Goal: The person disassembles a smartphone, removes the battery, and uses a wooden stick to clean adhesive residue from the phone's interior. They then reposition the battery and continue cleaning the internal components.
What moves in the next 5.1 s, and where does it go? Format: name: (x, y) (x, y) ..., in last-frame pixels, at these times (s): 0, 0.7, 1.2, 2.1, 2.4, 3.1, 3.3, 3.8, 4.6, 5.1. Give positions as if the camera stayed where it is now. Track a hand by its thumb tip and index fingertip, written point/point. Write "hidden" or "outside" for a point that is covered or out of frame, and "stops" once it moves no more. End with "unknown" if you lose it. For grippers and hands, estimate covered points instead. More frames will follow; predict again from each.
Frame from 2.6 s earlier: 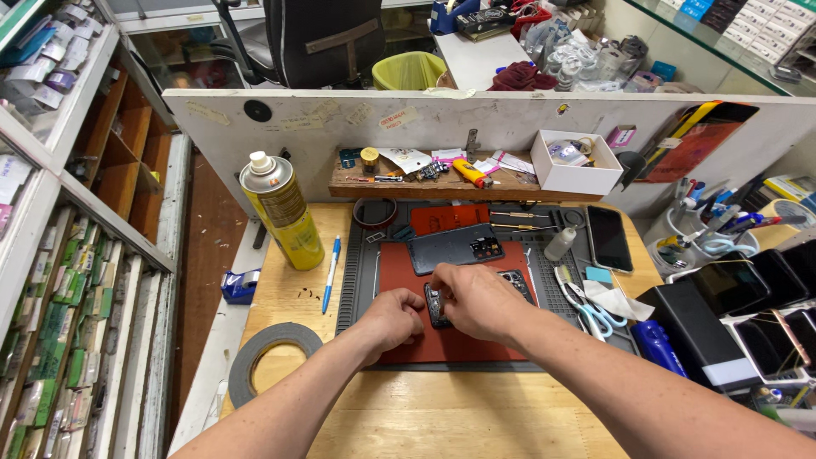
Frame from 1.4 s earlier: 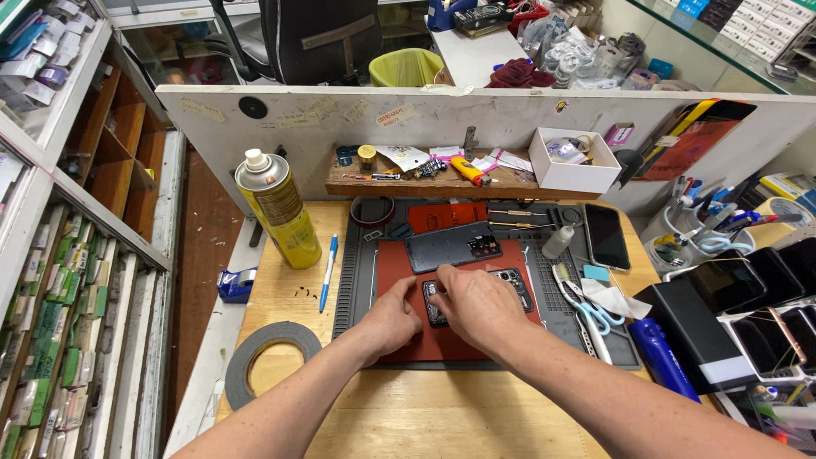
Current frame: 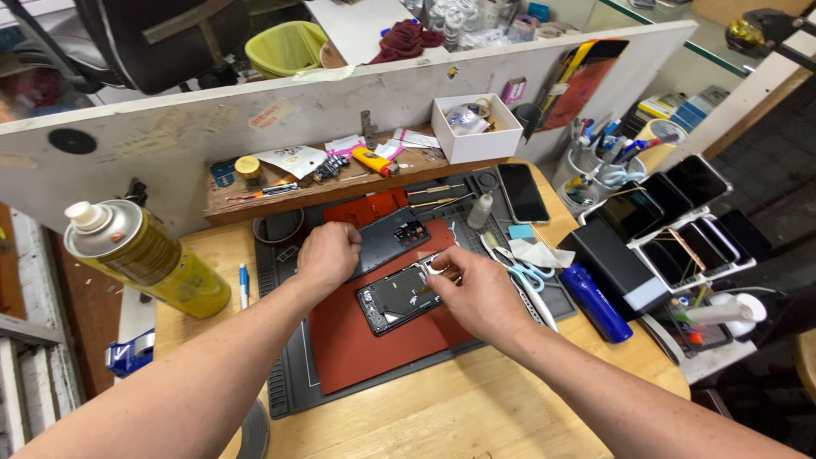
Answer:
small brass-colored screwdriver: (436, 280) (445, 283) (405, 306) (415, 299) (404, 310) (407, 297) (407, 301) (408, 297) (410, 290) hidden
left hand: (356, 249)/(358, 242) (324, 305)/(320, 294) (353, 338)/(352, 330) (363, 323)/(365, 315) (359, 321)/(360, 314) (354, 322)/(357, 312) (357, 328)/(358, 318) (356, 326)/(360, 317) (352, 321)/(358, 315) (360, 293)/(358, 277)
right hand: (431, 280)/(438, 270) (439, 282)/(436, 269) (402, 302)/(397, 291) (415, 293)/(411, 281) (407, 306)/(397, 286) (407, 293)/(400, 277) (406, 303)/(395, 281) (407, 300)/(396, 277) (410, 286)/(401, 270) (382, 288)/(377, 283)

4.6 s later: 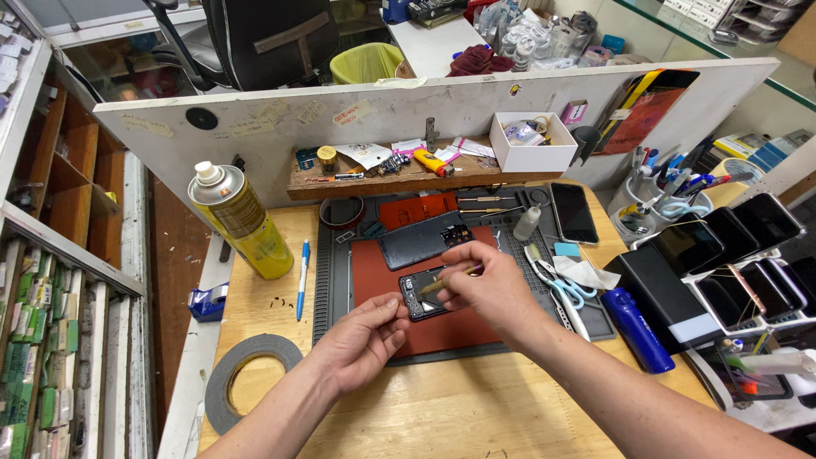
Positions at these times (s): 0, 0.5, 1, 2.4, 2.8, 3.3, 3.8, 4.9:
small brass-colored screwdriver: (449, 279) hidden hidden (437, 260) (437, 261) (437, 265) (433, 265) hidden
left hand: (392, 301)/(398, 298) (403, 274)/(403, 262) (409, 277)/(401, 270) (388, 278)/(386, 273) (388, 279)/(387, 274) (393, 289)/(390, 280) (397, 282)/(396, 274) (412, 325)/(398, 289)
right hand: (449, 275)/(443, 261) (424, 271)/(420, 266) (424, 281)/(424, 278) (439, 243)/(442, 248) (439, 243)/(442, 248) (427, 258)/(435, 259) (429, 267)/(428, 256) (412, 274)/(408, 266)

